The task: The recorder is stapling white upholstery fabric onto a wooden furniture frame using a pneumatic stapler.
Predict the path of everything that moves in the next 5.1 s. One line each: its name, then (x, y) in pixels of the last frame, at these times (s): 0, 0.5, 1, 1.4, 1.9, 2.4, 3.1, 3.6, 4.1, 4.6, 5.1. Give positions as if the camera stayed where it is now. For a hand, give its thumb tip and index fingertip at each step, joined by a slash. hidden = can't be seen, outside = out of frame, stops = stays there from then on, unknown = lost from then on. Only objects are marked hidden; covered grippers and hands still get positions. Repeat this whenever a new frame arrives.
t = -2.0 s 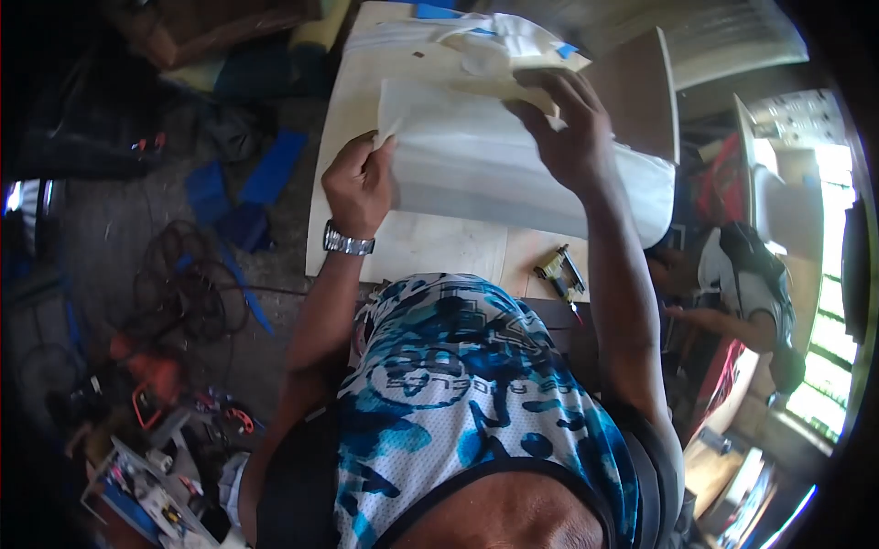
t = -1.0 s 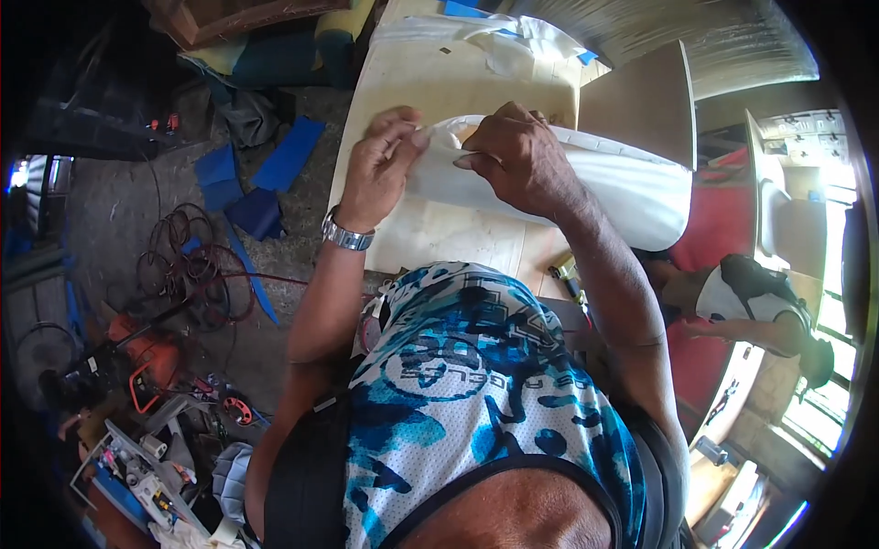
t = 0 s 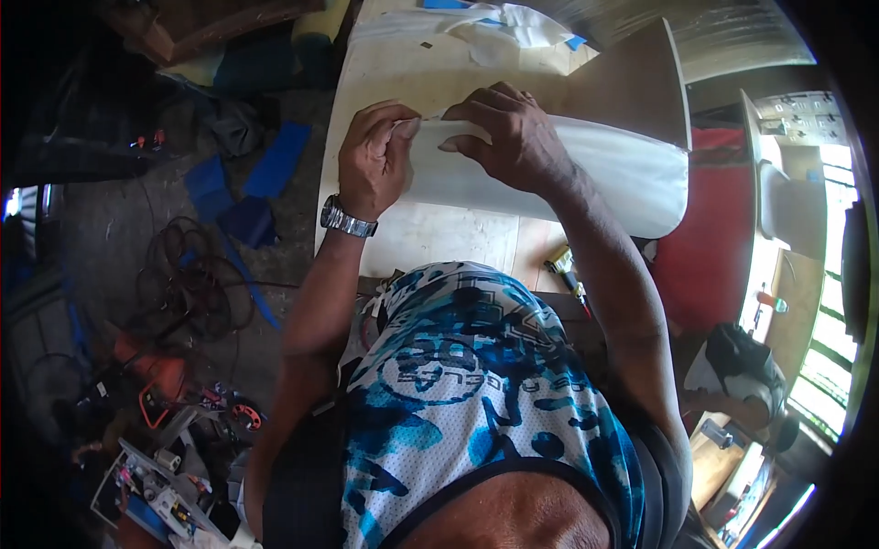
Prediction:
wooden furniture frame covered in white fabric: (549, 165) (541, 167) (547, 168) (545, 168) (553, 170) (557, 158) (539, 155) (528, 137) (504, 113) (505, 115) (517, 131)
olive-yellow pneumatic stapler: (563, 265) (563, 265) (563, 265) (563, 265) (563, 265) (563, 265) (550, 265) (569, 222) (451, 114) (446, 108) (468, 131)
left hand: (411, 122)/(409, 117) (419, 141)/(412, 115) (426, 133)/(420, 123) (432, 137)/(426, 131) (425, 128)/(422, 132) (377, 108)/(375, 109) (373, 110)/(360, 115) (408, 120)/(392, 109) (424, 124)/(409, 122) (423, 123)/(410, 124) (407, 125)/(406, 118)
right hand: (456, 142)/(458, 117) (449, 132)/(449, 125) (465, 129)/(463, 120) (466, 134)/(465, 121) (462, 127)/(468, 121) (513, 272)/(511, 260) (548, 289)/(556, 284) (557, 294)/(555, 278) (472, 181)/(503, 180) (473, 181)/(499, 190) (510, 220)/(515, 217)

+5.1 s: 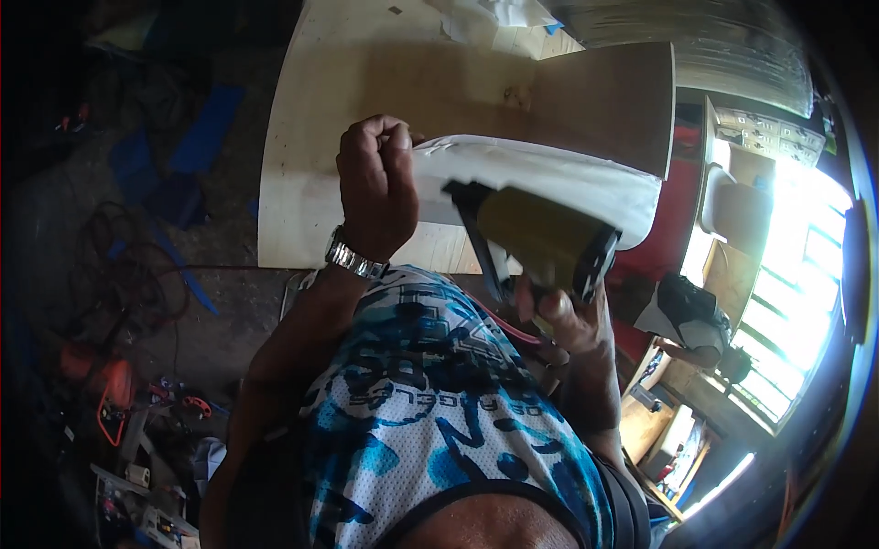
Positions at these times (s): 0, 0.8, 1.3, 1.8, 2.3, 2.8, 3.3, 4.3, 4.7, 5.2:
wooden furniture frame covered in white fabric: (536, 172) (580, 203) (592, 210) (613, 223) (597, 216) (582, 210) (519, 183) (545, 186) (546, 192) (530, 194)
olive-yellow pneumatic stapler: (538, 237) (505, 253) (508, 248) (537, 254) stops
left hand: (403, 139)/(400, 128) (534, 185)/(549, 155) (573, 194)/(588, 176) (618, 189)/(611, 185) (573, 186)/(575, 176) (551, 194)/(554, 172) (614, 188)/(606, 176) (623, 189)/(605, 172) (618, 196)/(603, 177) (613, 209)/(604, 199)
right hand: (544, 307)/(527, 272) (492, 274)/(502, 260) (522, 249)/(530, 243) (642, 208)/(653, 197) (646, 176)/(646, 170) (642, 170)/(639, 164) (636, 174)/(633, 171) (634, 175)/(637, 174) (634, 193)/(638, 185) (627, 204)/(635, 197)

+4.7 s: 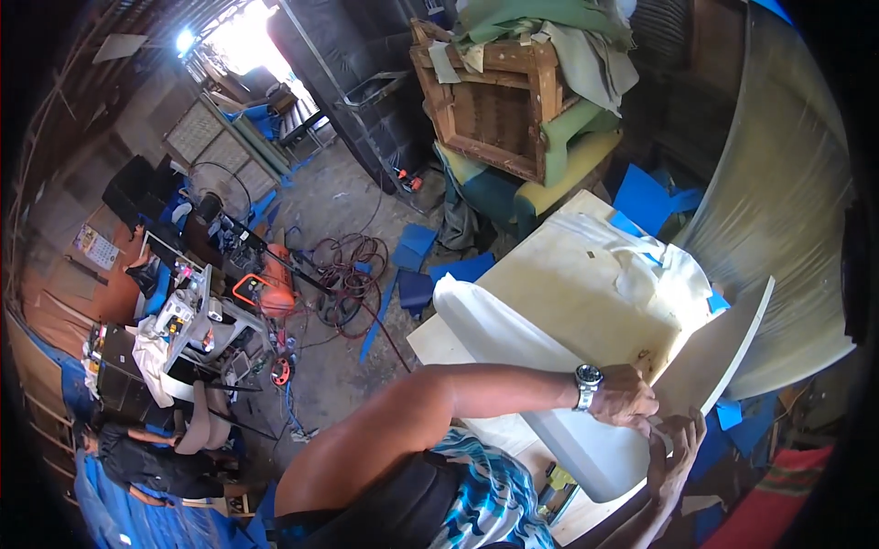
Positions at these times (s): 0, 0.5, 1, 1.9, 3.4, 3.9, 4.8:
wooden furniture frame covered in white fabric: (563, 384) (551, 380) (551, 379) (552, 382) (600, 418) (576, 403) (574, 399)
olive-yellow pneumatic stapler: (558, 487) (558, 487) (558, 487) (558, 487) (564, 501) (648, 519) (668, 452)
left hand: (639, 434)/(634, 410) (619, 435)/(614, 419) (623, 432)/(617, 411) (637, 433)/(640, 417) (641, 396)/(637, 391) (652, 405)/(646, 394) (662, 402)/(651, 393)
right hand: (660, 437)/(667, 429) (654, 457)/(665, 450) (655, 442)/(662, 437) (657, 441)/(666, 438) (533, 502)/(540, 509) (637, 543)/outside (668, 466)/(665, 486)

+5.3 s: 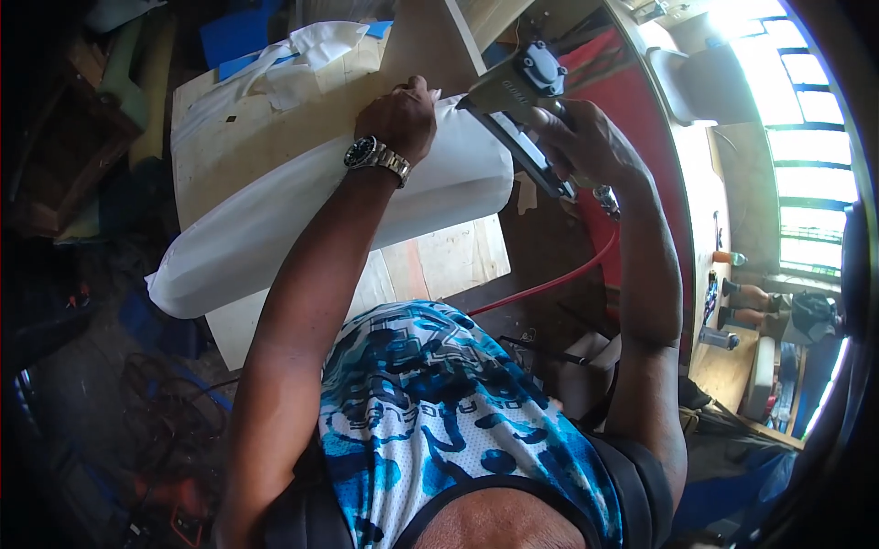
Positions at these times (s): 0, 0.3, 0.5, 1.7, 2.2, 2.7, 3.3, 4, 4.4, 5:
wooden furniture frame covered in white fabric: (364, 192) (366, 189) (368, 189) (368, 199) (376, 193) (360, 202) (370, 209) (365, 209) (358, 214) (354, 214)
olive-yellow pneumatic stapler: (518, 96) (492, 100) (507, 92) (524, 227) (518, 232) (517, 190) (502, 142) (465, 141) (463, 146) (461, 152)
left hand: (435, 96)/(415, 100) (433, 98)/(416, 103) (425, 91)/(410, 98) (361, 184)/(340, 166) (366, 175)/(348, 174) (386, 168)/(353, 158) (396, 149)/(373, 163) (397, 141)/(375, 158) (367, 190)/(333, 177) (302, 220)/(284, 217)
right hand: (523, 112)/(539, 143) (495, 121)/(511, 136) (515, 118)/(526, 139) (549, 266)/(532, 270) (543, 274)/(525, 267) (532, 234)/(532, 230) (506, 172)/(522, 184) (466, 171)/(498, 189) (461, 172)/(478, 182) (451, 190)/(469, 177)

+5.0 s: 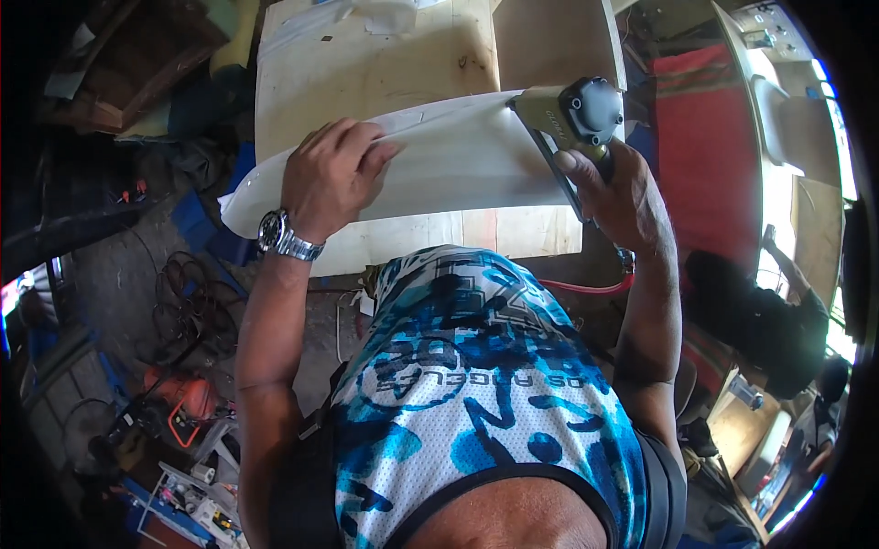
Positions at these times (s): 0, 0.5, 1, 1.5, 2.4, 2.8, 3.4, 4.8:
wooden furniture frame covered in white fabric: (446, 154) (448, 156) (447, 158) (458, 160) (461, 158) (451, 154) (452, 153) (482, 149)
olive-yellow pneumatic stapler: (567, 119) (571, 125) (574, 126) (570, 123) (583, 153) (596, 167) (521, 132) (571, 173)
left hand: (391, 148)/(372, 141) (422, 151)/(386, 132) (429, 121)/(406, 118) (436, 106)/(409, 117) (441, 114)/(410, 117) (348, 157)/(329, 146) (355, 131)/(349, 127) (356, 155)/(352, 127)
right hand: (555, 154)/(570, 147) (558, 163)/(575, 152) (566, 160)/(582, 167) (557, 165)/(585, 175) (590, 213)/(592, 216) (601, 246)/(590, 221) (513, 182)/(543, 191) (578, 231)/(570, 216)

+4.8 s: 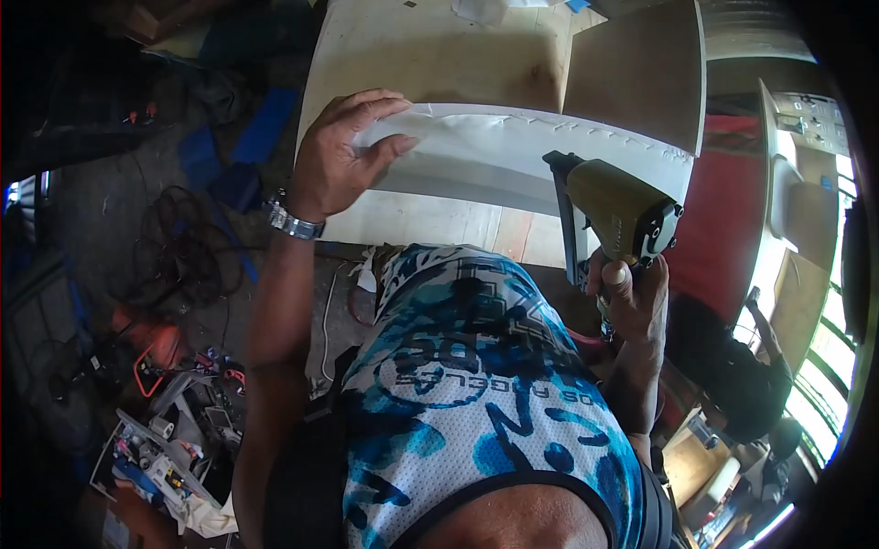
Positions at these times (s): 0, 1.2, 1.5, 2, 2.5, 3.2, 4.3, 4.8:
wooden furniture frame covered in white fabric: (522, 158) (539, 170) (543, 172) (558, 175) (578, 178) (561, 110) (512, 87) (522, 51)
olive-yellow pneumatic stapler: (614, 210) (578, 187) (572, 185) (560, 184) (543, 291) (548, 284) (545, 272) (541, 269)
left hand: (402, 135)/(405, 104) (438, 124)/(423, 109) (452, 120)/(440, 108) (478, 118)/(464, 100) (338, 170)/(367, 133) (349, 81)/(352, 85) (508, 185)/(519, 140) (563, 133)/(605, 113)
right hand: (614, 269)/(597, 246) (565, 250)/(570, 240) (553, 242)/(565, 242) (542, 243)/(558, 236) (547, 324)/(554, 312) (538, 294)/(532, 306) (536, 279)/(533, 295) (533, 288)/(545, 285)

